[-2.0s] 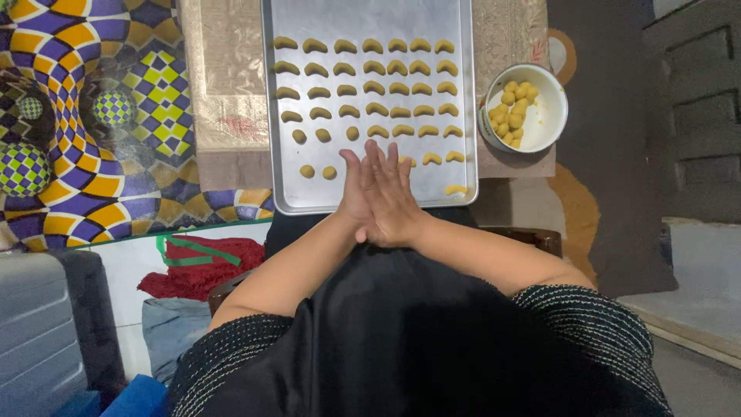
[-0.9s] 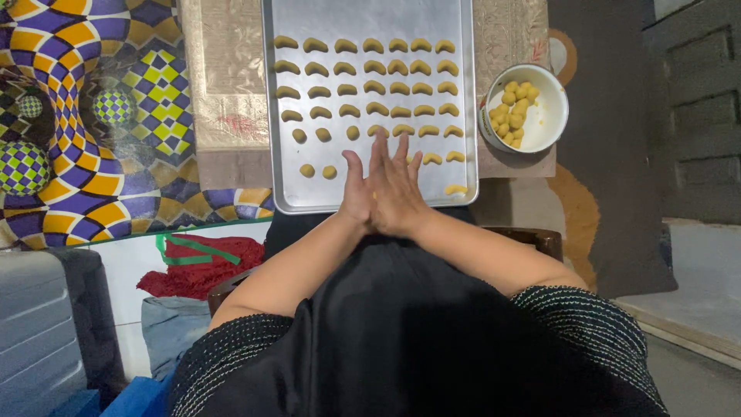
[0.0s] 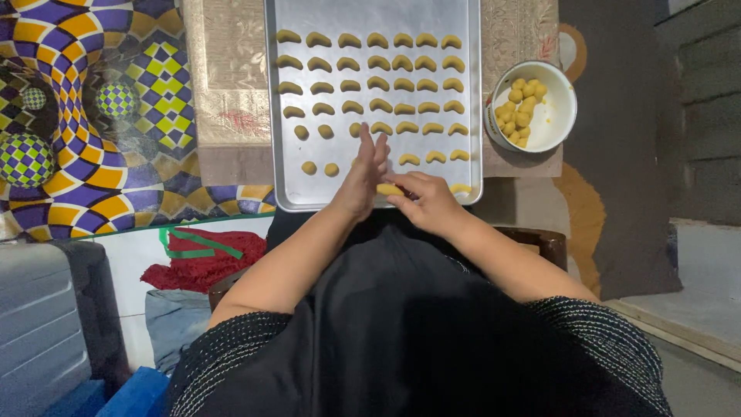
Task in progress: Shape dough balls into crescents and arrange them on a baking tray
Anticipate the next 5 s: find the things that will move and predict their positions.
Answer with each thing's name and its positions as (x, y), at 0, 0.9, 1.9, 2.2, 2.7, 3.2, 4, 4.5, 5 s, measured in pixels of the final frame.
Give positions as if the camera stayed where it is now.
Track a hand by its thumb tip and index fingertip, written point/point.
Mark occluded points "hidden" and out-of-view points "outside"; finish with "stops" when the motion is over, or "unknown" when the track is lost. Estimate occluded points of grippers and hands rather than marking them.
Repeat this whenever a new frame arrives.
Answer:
yellow dough piece: (389, 190) (377, 179) (380, 174) (380, 175) (372, 191) (402, 164) (382, 164) stops
left hand: (356, 132)/(362, 122) (332, 134)/(325, 129) (352, 146)/(350, 141) (359, 151)/(355, 146) (363, 152)/(377, 162) (353, 149)/(362, 151) (349, 149)/(351, 145) (321, 144)/(323, 137) (313, 151)/(316, 145)
right hand: (388, 195)/(388, 177) (380, 183)/(380, 176) (381, 184)/(384, 167) (380, 181)/(382, 170) (367, 196)/(367, 185) (400, 174)/(403, 165) (380, 170)/(387, 151) (426, 154)/(422, 144) (372, 175)/(367, 163)

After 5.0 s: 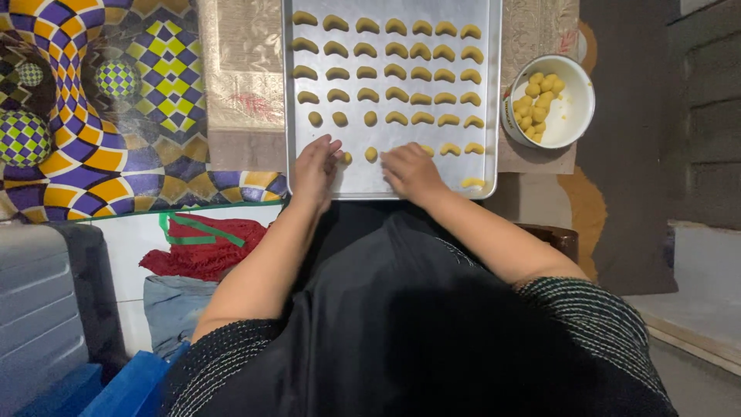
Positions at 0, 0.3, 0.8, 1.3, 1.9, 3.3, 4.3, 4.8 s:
left hand: (324, 141)/(326, 135) (336, 142)/(338, 138) (328, 142)/(381, 140) (379, 138)/(445, 154) (382, 141)/(439, 152) (392, 142)/(418, 134) (379, 143)/(426, 139) (376, 141)/(420, 135)
right hand: (383, 169)/(378, 156) (357, 166)/(358, 155) (345, 215)/(338, 155) (400, 184)/(429, 120) (386, 227)/(416, 148) (389, 205)/(422, 132) (398, 178)/(440, 120) (383, 217)/(417, 140)

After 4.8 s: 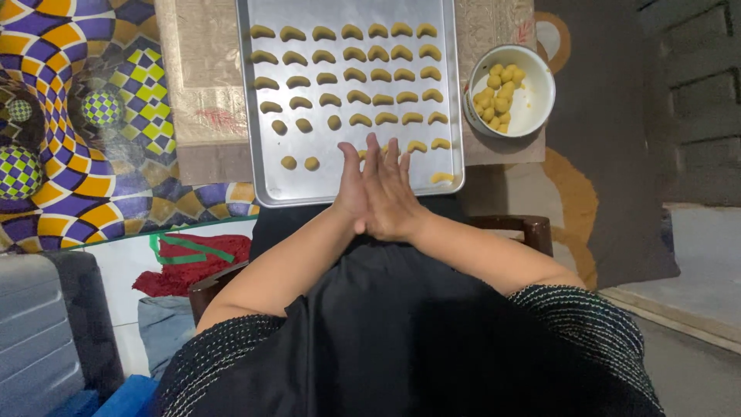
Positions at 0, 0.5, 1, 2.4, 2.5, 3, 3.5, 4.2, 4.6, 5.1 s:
yellow dough piece: hidden hidden (373, 178) (382, 182) (403, 166) (445, 162) stops
left hand: (336, 142)/(382, 134) (335, 143)/(398, 144) (326, 144)/(367, 146) (352, 145)/(369, 142) (343, 140)/(362, 139) (347, 142)/(367, 145) (343, 148)/(367, 152) (343, 148)/(367, 152) (345, 147)/(369, 152) (341, 141)/(373, 145)
right hand: (351, 215)/(377, 138) (366, 191)/(397, 114) (369, 189)/(366, 170) (384, 184)/(383, 173) (402, 174)/(404, 160) (443, 168)/(446, 159) (438, 173)/(441, 160) (440, 169)/(446, 163) (434, 184)/(442, 181) (420, 175)/(432, 154)

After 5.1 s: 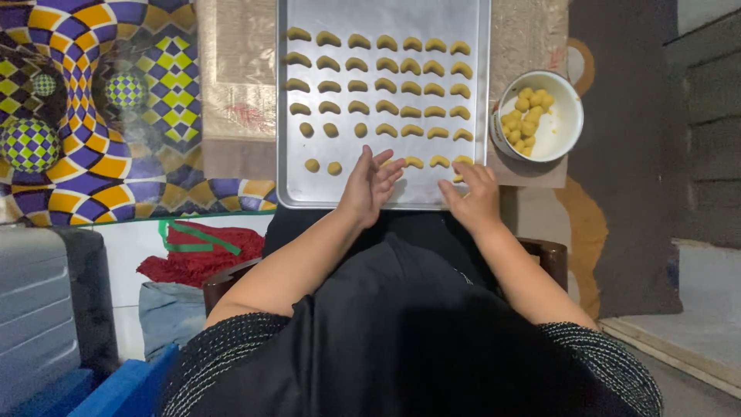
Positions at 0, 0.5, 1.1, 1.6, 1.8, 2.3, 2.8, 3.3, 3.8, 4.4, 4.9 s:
yellow dough ball: (335, 168) (335, 168) (350, 163) (360, 160) (365, 165) (334, 174) stops
left hand: (362, 145)/(391, 151) (331, 146)/(387, 151) (256, 143)/(292, 133) (264, 143)/(292, 135) (275, 144)/(300, 138) (265, 145)/(285, 138) (274, 146)/(289, 141) (296, 150)/(304, 147) (300, 152)/(307, 148) (310, 157)/(311, 150) (312, 155)/(312, 149)
right hand: (438, 185)/(451, 165) (357, 187)/(363, 138) (336, 191)/(327, 168) (361, 167)/(358, 155) (365, 170)/(366, 158) (332, 181)/(332, 170) (337, 191)/(337, 170) (380, 197)/(383, 200) (385, 195)/(385, 193) (492, 127)/(522, 112) (492, 129)/(520, 113)

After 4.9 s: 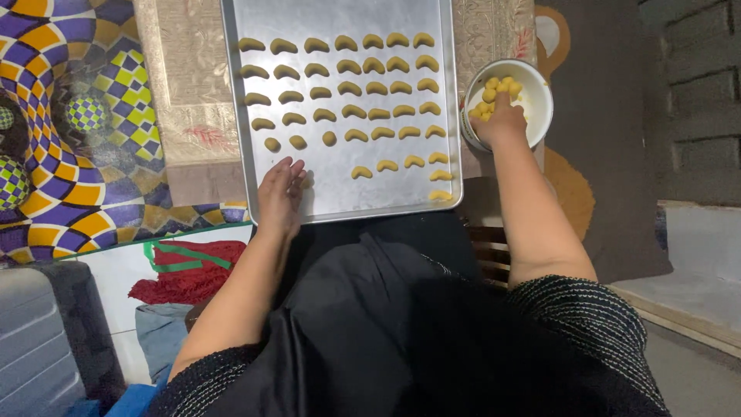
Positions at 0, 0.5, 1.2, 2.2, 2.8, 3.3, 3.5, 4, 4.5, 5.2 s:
handful of yellow dough balls: (491, 116) (519, 114) (355, 194) (374, 190) (366, 180) (358, 171) (355, 167) hidden hidden (385, 195)
left hand: (286, 166)/(287, 158) (284, 168)/(287, 160) (340, 194)/(339, 184) (324, 216)/(321, 201) (300, 212)/(305, 191) (300, 211)/(302, 186) (301, 210)/(302, 188) (290, 203)/(293, 197) (289, 200)/(295, 196) (312, 207)/(320, 189)
right hand: (471, 119)/(498, 100) (521, 100)/(529, 92) (356, 208)/(345, 180) (371, 199)/(371, 186) (334, 188)/(334, 179) (319, 183)/(322, 173) (343, 168)/(344, 163) (354, 207)/(350, 193) (348, 206)/(336, 193) (386, 205)/(387, 191)

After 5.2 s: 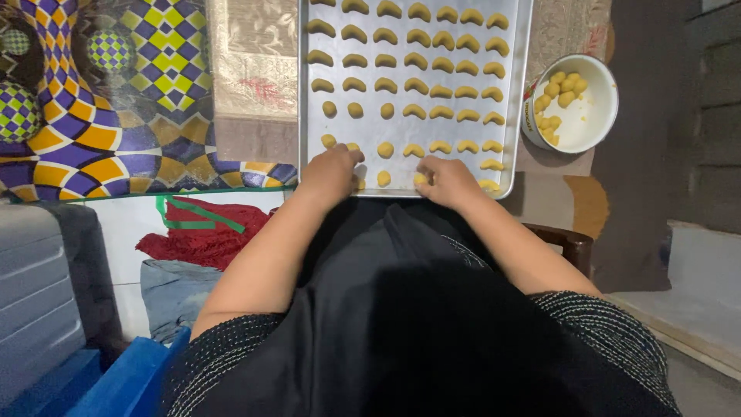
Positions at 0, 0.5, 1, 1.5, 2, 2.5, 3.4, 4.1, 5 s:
handful of yellow dough balls: (421, 178) (468, 173) (470, 181) (466, 182) (476, 177) (486, 185) stops
yellow dough ball: (360, 183) hidden hidden hidden (390, 178) stops
left hand: (349, 180)/(359, 163) (352, 181)/(363, 176) (357, 184)/(364, 168) (381, 194)/(388, 175) (395, 195)/(403, 175) (401, 187)/(402, 180) (408, 187)/(422, 166) (405, 180)/(417, 160) (401, 181)/(412, 157)
right hand: (419, 188)/(420, 175) (453, 185)/(447, 166) (444, 191)/(447, 171) (424, 191)/(433, 174) (435, 185)/(437, 171) (440, 187)/(445, 177) (522, 137)/(528, 127) (488, 155)/(495, 145) (492, 154)/(507, 142)

